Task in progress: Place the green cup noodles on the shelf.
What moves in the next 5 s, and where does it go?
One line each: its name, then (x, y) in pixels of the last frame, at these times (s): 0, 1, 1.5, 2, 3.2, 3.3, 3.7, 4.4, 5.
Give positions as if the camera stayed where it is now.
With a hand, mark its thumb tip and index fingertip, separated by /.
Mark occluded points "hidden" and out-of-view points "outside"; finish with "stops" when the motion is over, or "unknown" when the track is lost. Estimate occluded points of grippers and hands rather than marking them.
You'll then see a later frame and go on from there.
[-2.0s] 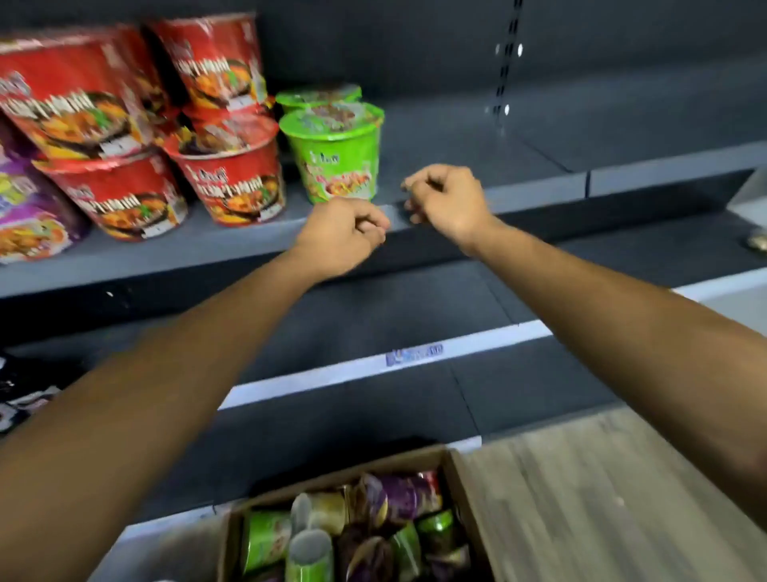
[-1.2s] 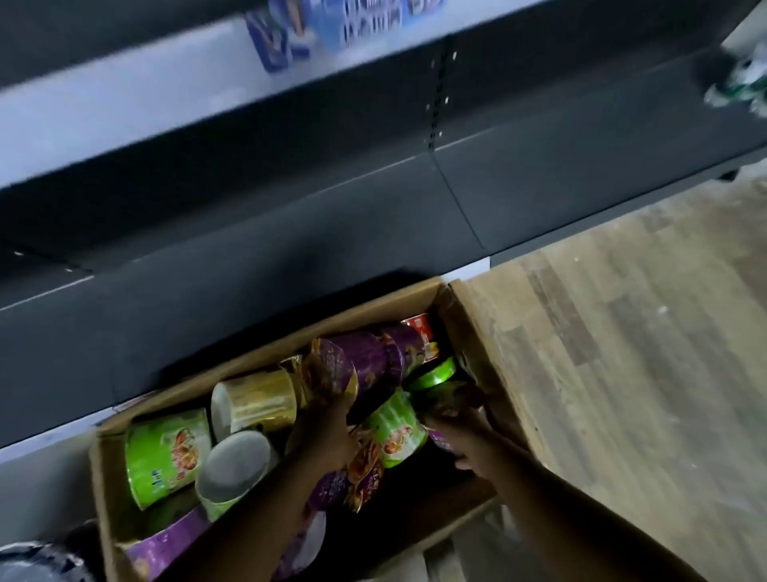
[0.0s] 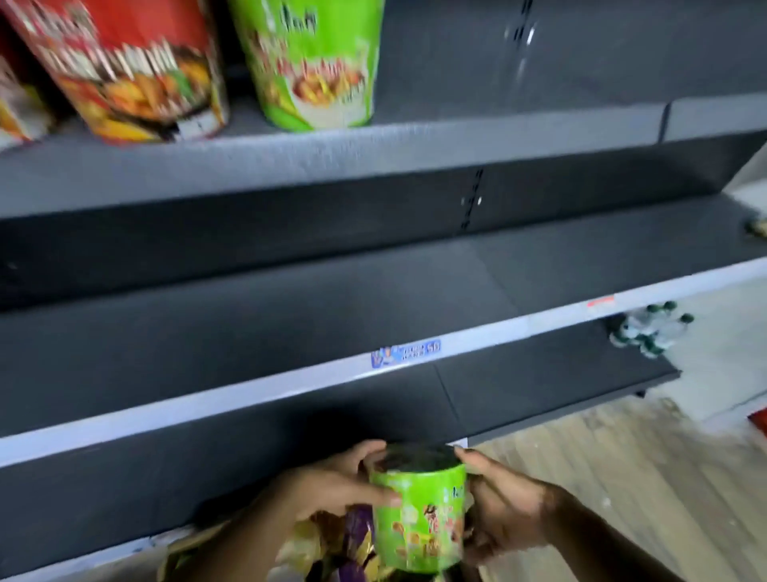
green cup noodles: (418, 510) outside outside outside outside outside outside stops
right hand: (449, 445)/(432, 498) outside outside outside outside outside outside (347, 514)/(338, 515) (287, 581)/outside

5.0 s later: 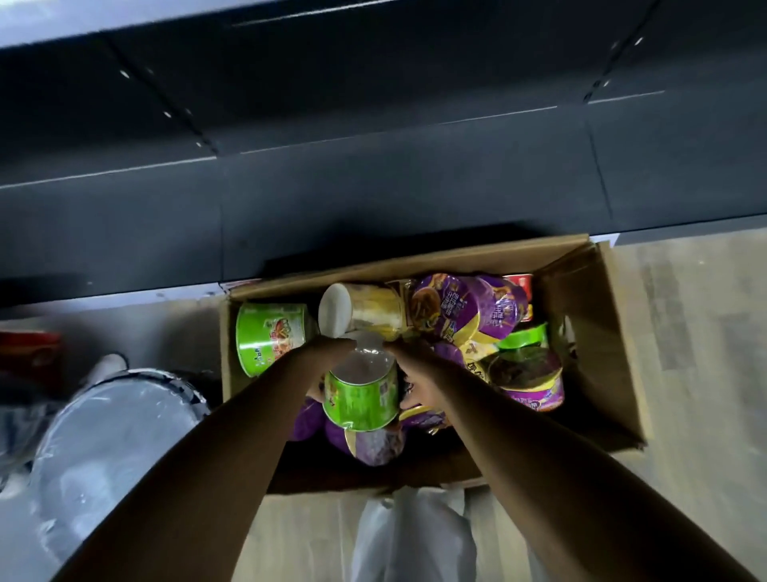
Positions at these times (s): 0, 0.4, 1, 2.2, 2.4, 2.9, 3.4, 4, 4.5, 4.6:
green cup noodles: (361, 389) (380, 377) hidden hidden hidden hidden hidden hidden hidden hidden
left hand: (355, 347)/(341, 354) (360, 303)/(352, 338) unknown
right hand: (374, 349)/(386, 353) (407, 310)/(412, 346) unknown

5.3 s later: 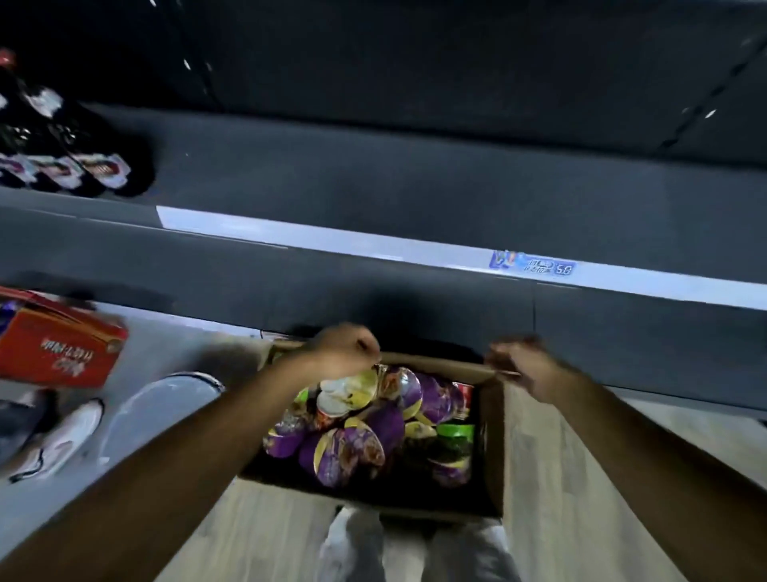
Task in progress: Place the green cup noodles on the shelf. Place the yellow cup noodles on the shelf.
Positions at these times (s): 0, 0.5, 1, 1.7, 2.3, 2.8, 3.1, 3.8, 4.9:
purple cup noodles: (404, 391) (404, 391) (411, 381) (437, 394) (623, 300) outside hidden hidden outside
left hand: (386, 356)/(380, 359) (412, 411)/(404, 404) (417, 386)/(405, 371) (421, 380)/(422, 362) (562, 240)/(588, 229) unknown
right hand: (490, 347)/(486, 344) (446, 406)/(452, 408) (459, 394)/(462, 387) (438, 372)/(440, 376) (687, 241)/(581, 280) outside unknown

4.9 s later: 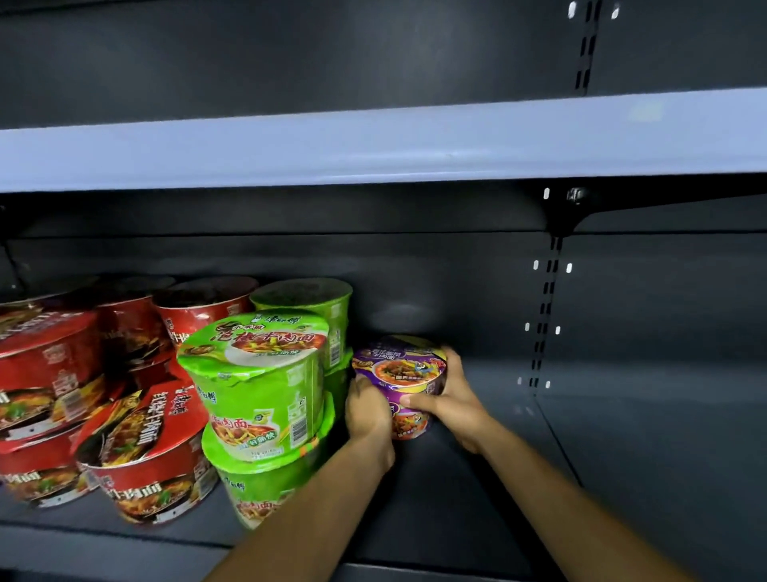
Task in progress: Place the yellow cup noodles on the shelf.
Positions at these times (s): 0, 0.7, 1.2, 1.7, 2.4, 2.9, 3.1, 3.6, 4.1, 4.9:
left hand: (364, 374)/(382, 371) (378, 383)/(398, 394) (358, 450)/(385, 483) outside outside outside outside outside outside outside
right hand: (401, 409)/(429, 351) (403, 405)/(459, 355) (392, 459)/(419, 423) outside outside outside outside outside outside outside

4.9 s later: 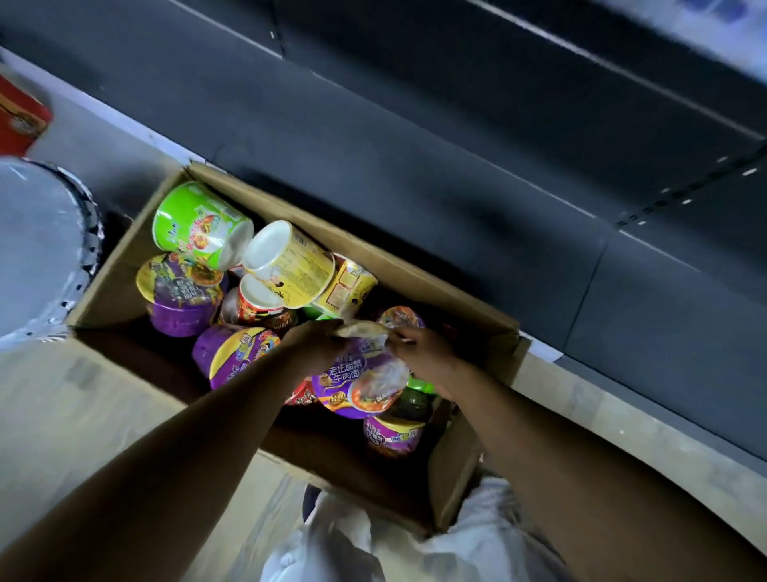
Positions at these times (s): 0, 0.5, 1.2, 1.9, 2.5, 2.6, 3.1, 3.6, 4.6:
purple cup noodles: (361, 376) (538, 218) hidden hidden hidden hidden hidden hidden hidden
left hand: (349, 338)/(343, 324) outside/(396, 87) unknown
right hand: (383, 338)/(381, 330) (629, 26)/(601, 90) unknown

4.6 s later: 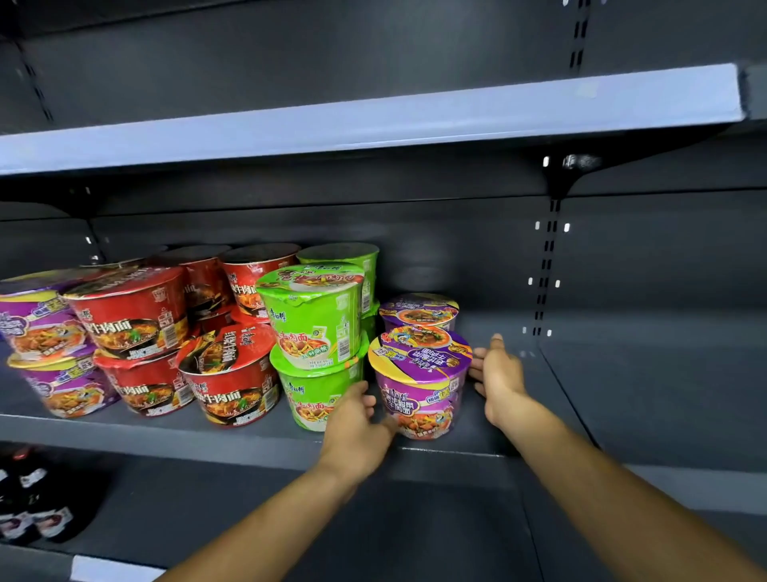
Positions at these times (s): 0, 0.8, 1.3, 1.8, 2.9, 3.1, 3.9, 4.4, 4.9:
purple cup noodles: hidden outside outside outside outside outside outside outside (260, 491)
left hand: (396, 418)/(367, 383) outside outside outside outside outside outside outside (205, 510)/(229, 437)
right hand: (494, 334)/(465, 351) outside outside outside outside outside outside outside (322, 469)/(302, 493)

